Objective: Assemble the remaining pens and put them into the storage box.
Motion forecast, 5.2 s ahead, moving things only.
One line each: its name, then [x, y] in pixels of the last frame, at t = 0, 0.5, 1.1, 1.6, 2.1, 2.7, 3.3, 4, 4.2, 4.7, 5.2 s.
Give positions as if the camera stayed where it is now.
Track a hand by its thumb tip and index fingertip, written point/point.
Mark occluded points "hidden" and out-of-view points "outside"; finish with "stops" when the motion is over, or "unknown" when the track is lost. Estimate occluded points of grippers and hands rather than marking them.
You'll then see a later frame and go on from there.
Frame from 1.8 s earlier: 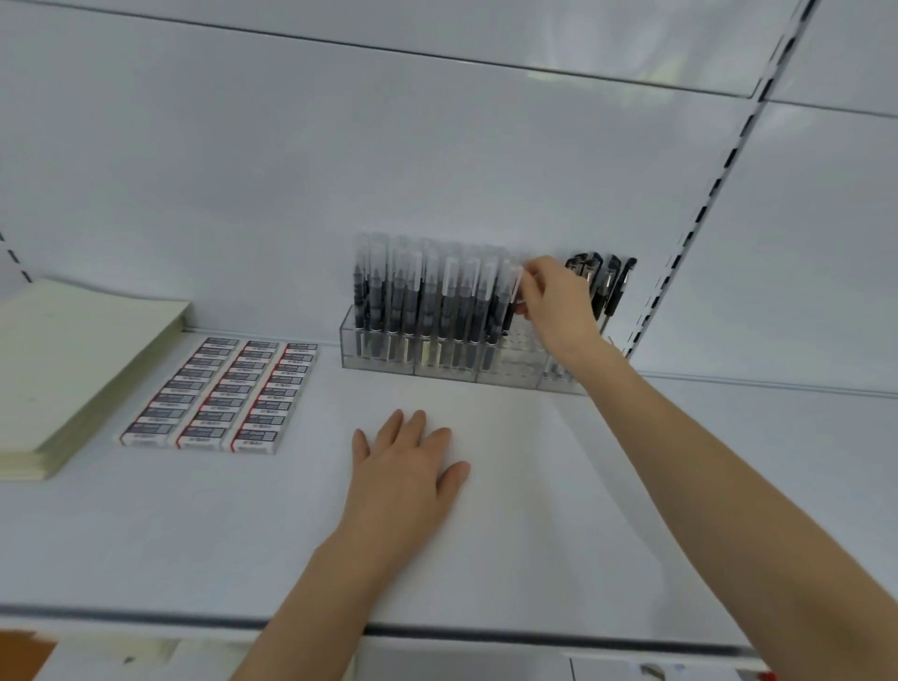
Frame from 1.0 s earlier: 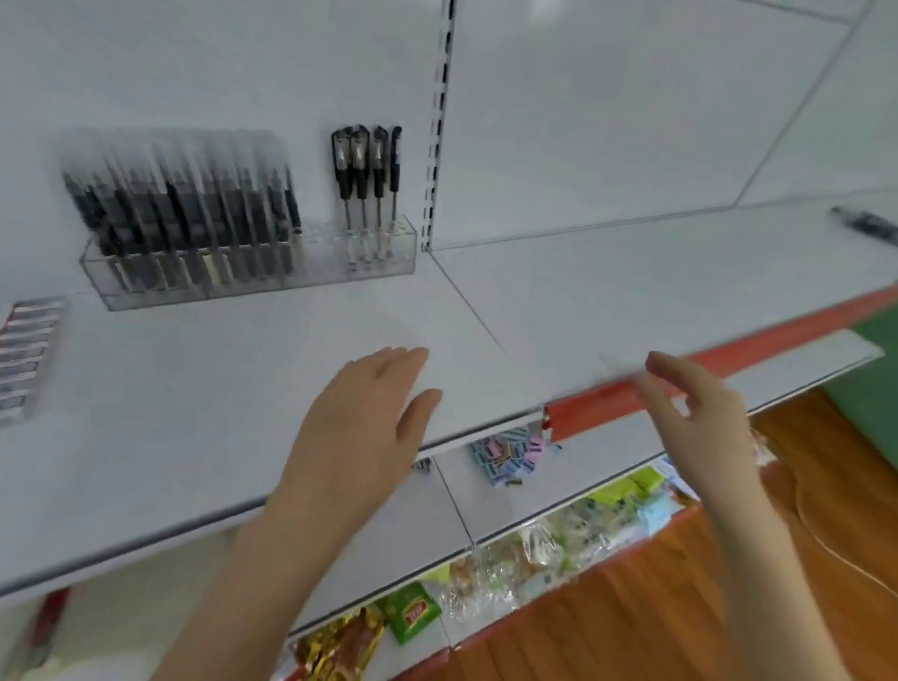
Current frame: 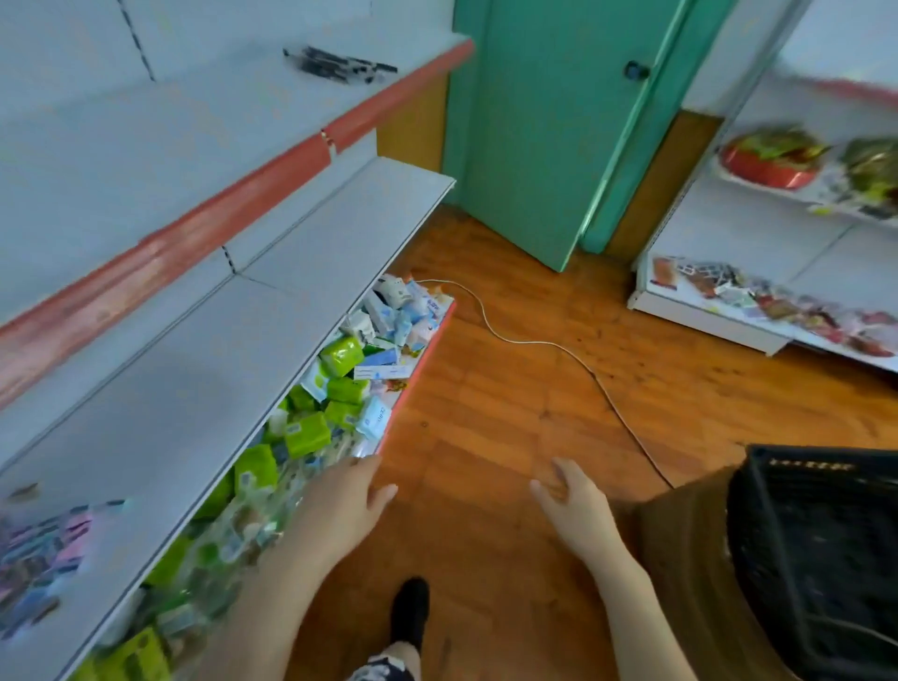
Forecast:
bunch of black and clear pens: [331, 66] [331, 66] [331, 66] [331, 66] [331, 66] [336, 70] [326, 62] [362, 22] [368, 37] [354, 117] [329, 393]
clear-capped black pen: hidden [375, 65] [375, 65] [375, 65] [375, 65] [375, 65] [379, 66] outside [369, 13] [352, 63] [86, 244]
left hand: [396, 475]/[385, 443] [441, 328]/[431, 317] [486, 194]/[464, 204] [450, 112]/[436, 124] [368, 46]/[351, 53] [331, 56]/[333, 50] [337, 51]/[330, 58] [370, 1]/[374, 5] [381, 20]/[375, 22] [358, 95]/[351, 96] [302, 328]/[278, 358]
right hand: [532, 478]/[554, 450] [550, 321]/[567, 309] [538, 191]/[541, 187] [476, 90]/[472, 88] [394, 38]/[385, 37] [356, 62]/[365, 59] [364, 54]/[360, 60] outside [354, 5]/outside [328, 41]/[320, 28] outside

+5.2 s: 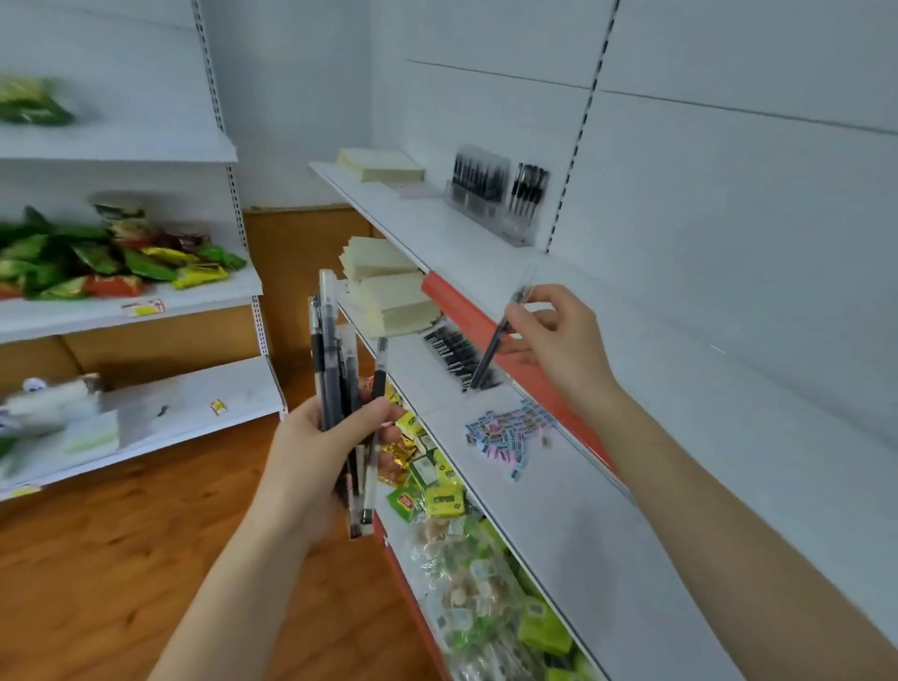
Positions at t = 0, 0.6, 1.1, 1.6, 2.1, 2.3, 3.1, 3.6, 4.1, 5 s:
bunch of black and clear pens: [342, 403] [353, 234] [392, 193] [413, 180] [421, 182] [422, 183] [434, 185] stops
clear-capped black pen: [498, 337] [463, 206] [488, 178] [496, 166] [501, 192] [490, 185] hidden hidden hidden hidden
gel pen with black grip: hidden hidden hidden hidden hidden hidden [498, 171] [523, 179] [524, 199] hidden
clear-capped black pen: hidden hidden hidden hidden hidden hidden hidden [438, 187] [440, 186] [508, 166]
left hand: [390, 401]/[386, 395] [376, 232]/[374, 232] [409, 191]/[409, 191] [425, 179]/[425, 177] [430, 182]/[432, 183] [432, 184]/[434, 184] [443, 183]/[447, 181] [446, 180]/[451, 179] [446, 178]/[450, 177] [442, 182]/[443, 183]
right hand: [509, 302]/[514, 297] [467, 190]/[472, 189] [496, 165]/[501, 165] [504, 156]/[506, 154] [507, 181]/[509, 190] [493, 175]/[502, 180] [516, 149]/[516, 145] [540, 148]/[548, 145] [534, 179]/[544, 181] [522, 138]/[533, 135]

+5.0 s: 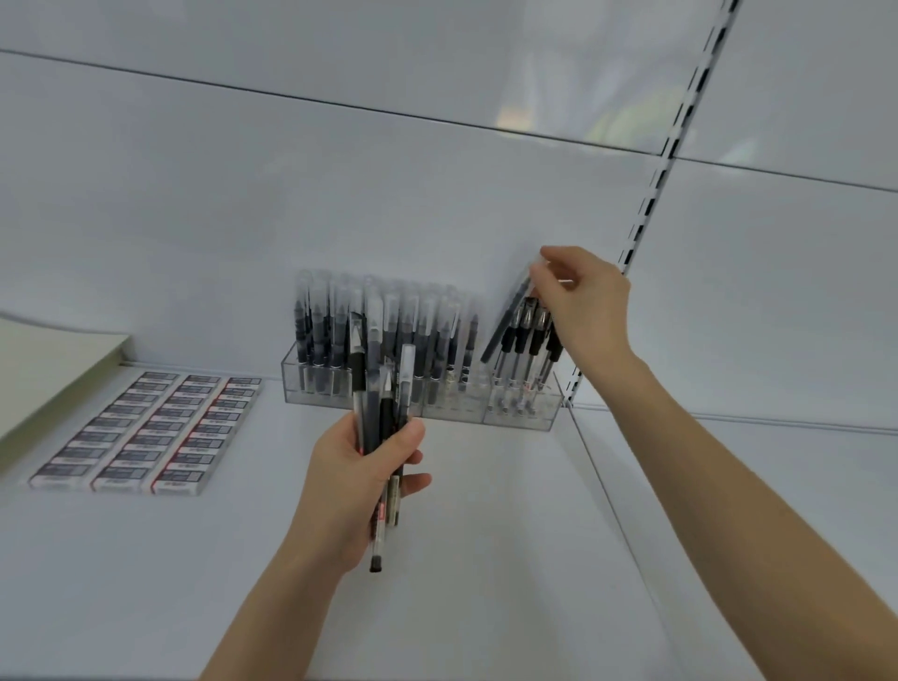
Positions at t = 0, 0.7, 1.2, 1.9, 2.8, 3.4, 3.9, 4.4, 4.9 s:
bunch of black and clear pens: [377, 424] [370, 428] [374, 429] [390, 437] [353, 438] [400, 429] [407, 435] [417, 435] [414, 446]
clear-capped black pen: [509, 312] [488, 335] [486, 337] hidden hidden hidden hidden hidden hidden
clear-capped black pen: hidden [399, 436] [404, 438] [431, 449] [459, 347] hidden hidden hidden hidden
gel pen with black grip: hidden hidden hidden hidden [380, 460] [519, 370] [527, 324] [518, 334] [509, 353]
clear-capped black pen: hidden hidden hidden hidden hidden hidden [435, 388] [449, 388] [454, 399]
left hand: [419, 422]/[416, 420] [413, 423]/[409, 416] [416, 427]/[412, 419] [434, 433]/[434, 428] [385, 432]/[390, 425] [440, 424]/[441, 421] [434, 419]/[439, 434] [443, 430]/[454, 430] [440, 439]/[451, 432]
right hand: [540, 259]/[540, 244] [508, 291]/[499, 278] [507, 291]/[496, 286] [444, 367]/[441, 356] [456, 314]/[463, 286] [552, 318]/[552, 307] [550, 278]/[545, 262] [532, 285]/[526, 278] [515, 318]/[522, 306]

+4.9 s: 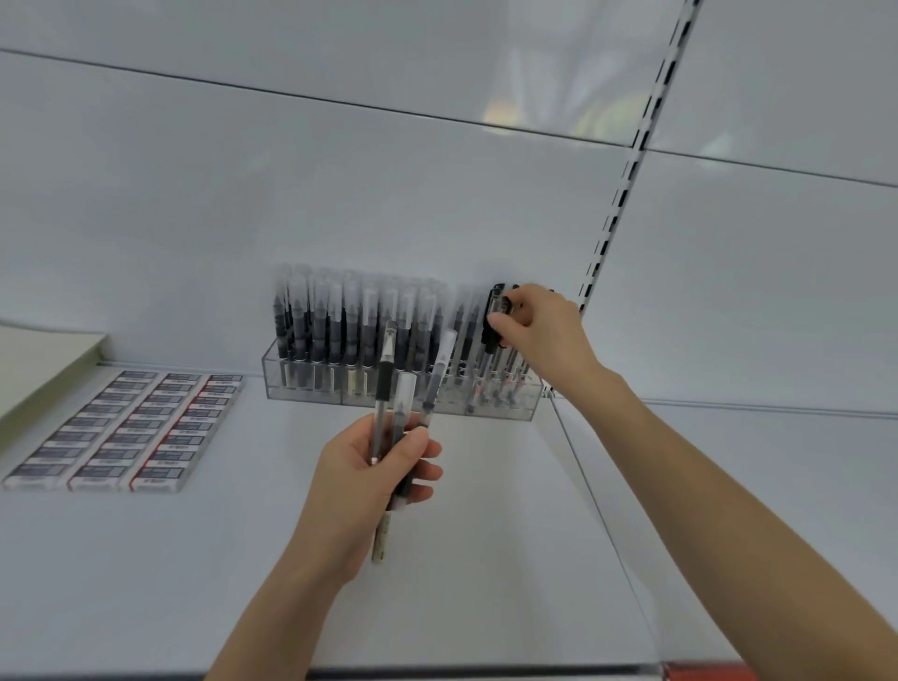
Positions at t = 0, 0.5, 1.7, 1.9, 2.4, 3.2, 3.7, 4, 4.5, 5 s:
clear-capped black pen: [434, 389] [456, 375] hidden hidden hidden hidden hidden hidden hidden hidden
clear-capped black pen: hidden hidden [414, 449] [449, 390] [480, 313] [470, 337] hidden hidden hidden hidden
gel pen with black grip: hidden hidden hidden [380, 405] [364, 412] [365, 409] [438, 405] [537, 346] [520, 330] [502, 362]
left hand: [420, 428]/[431, 421] [419, 425]/[431, 420] [423, 425]/[430, 416] [412, 418]/[422, 417] [376, 414]/[377, 447] [374, 415]/[383, 443] [444, 411]/[446, 438] [472, 460]/[448, 424] [460, 496]/[433, 457] [466, 493]/[437, 472]
right hand: [495, 309]/[502, 297] [485, 306]/[483, 303] [443, 366]/[441, 367] [479, 337]/[478, 329] [517, 256]/[507, 242] [483, 304]/[478, 300] [464, 354]/[456, 367] [567, 308]/[574, 305] [535, 288]/[538, 289] [507, 319]/[510, 316]

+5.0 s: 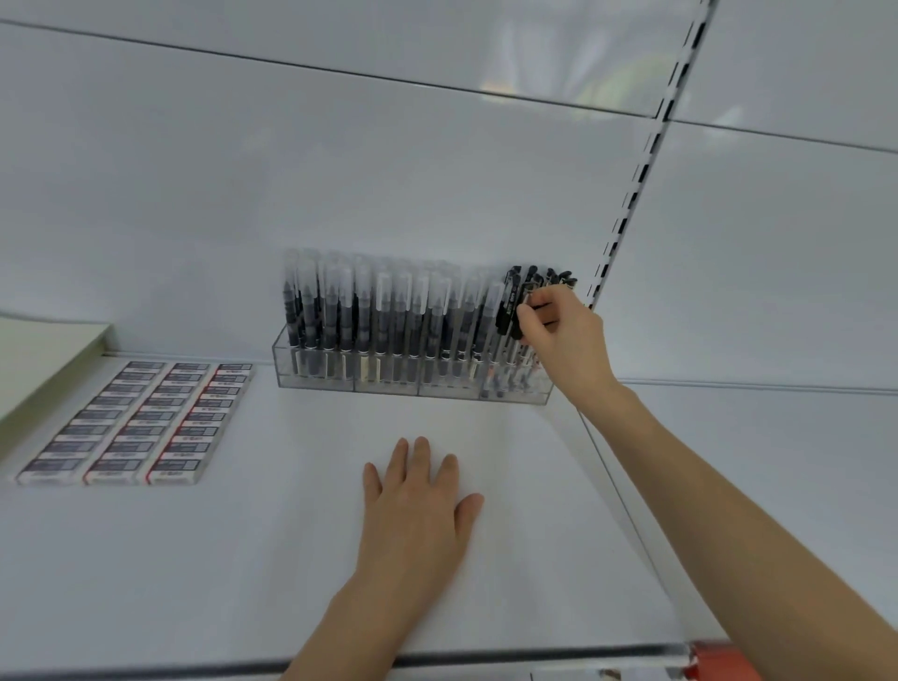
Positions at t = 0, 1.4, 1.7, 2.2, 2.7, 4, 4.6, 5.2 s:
left hand: [486, 480]/[452, 458] outside outside outside outside outside outside outside
right hand: [522, 302]/[523, 299] outside outside outside outside outside outside outside

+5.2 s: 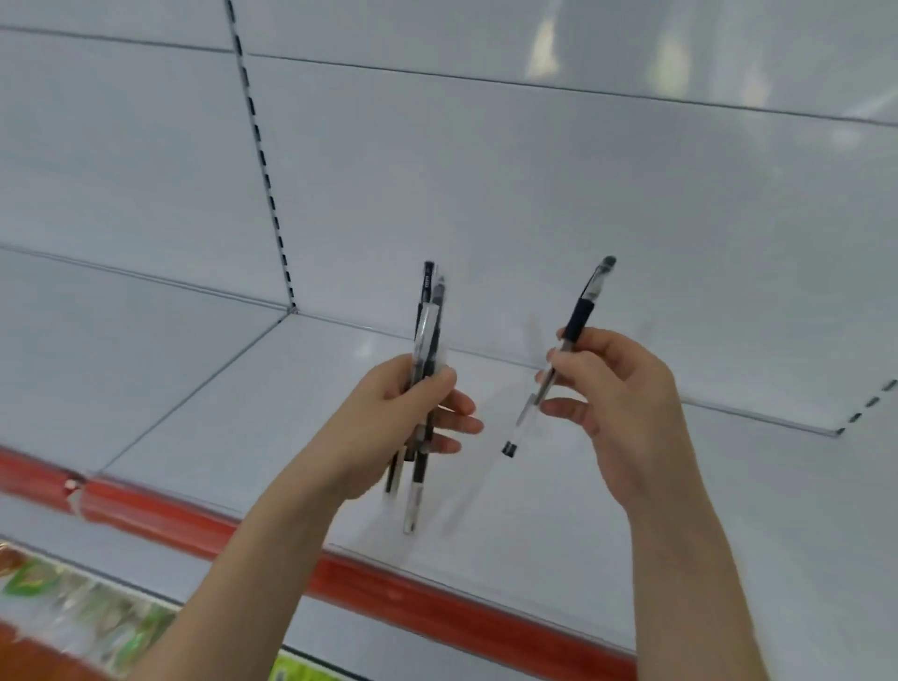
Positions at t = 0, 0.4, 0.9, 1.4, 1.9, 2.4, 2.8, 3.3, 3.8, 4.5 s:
small bunch of black and clear pens: [421, 396] [187, 471] outside outside outside outside outside outside outside outside
gel pen with black grip: [560, 355] [268, 381] outside outside outside outside outside outside hidden hidden
left hand: [454, 367]/[461, 383] [241, 436]/[247, 452] outside outside outside outside outside outside outside outside
right hand: [549, 351]/[547, 336] [270, 362]/[265, 351] outside outside outside outside outside outside outside outside

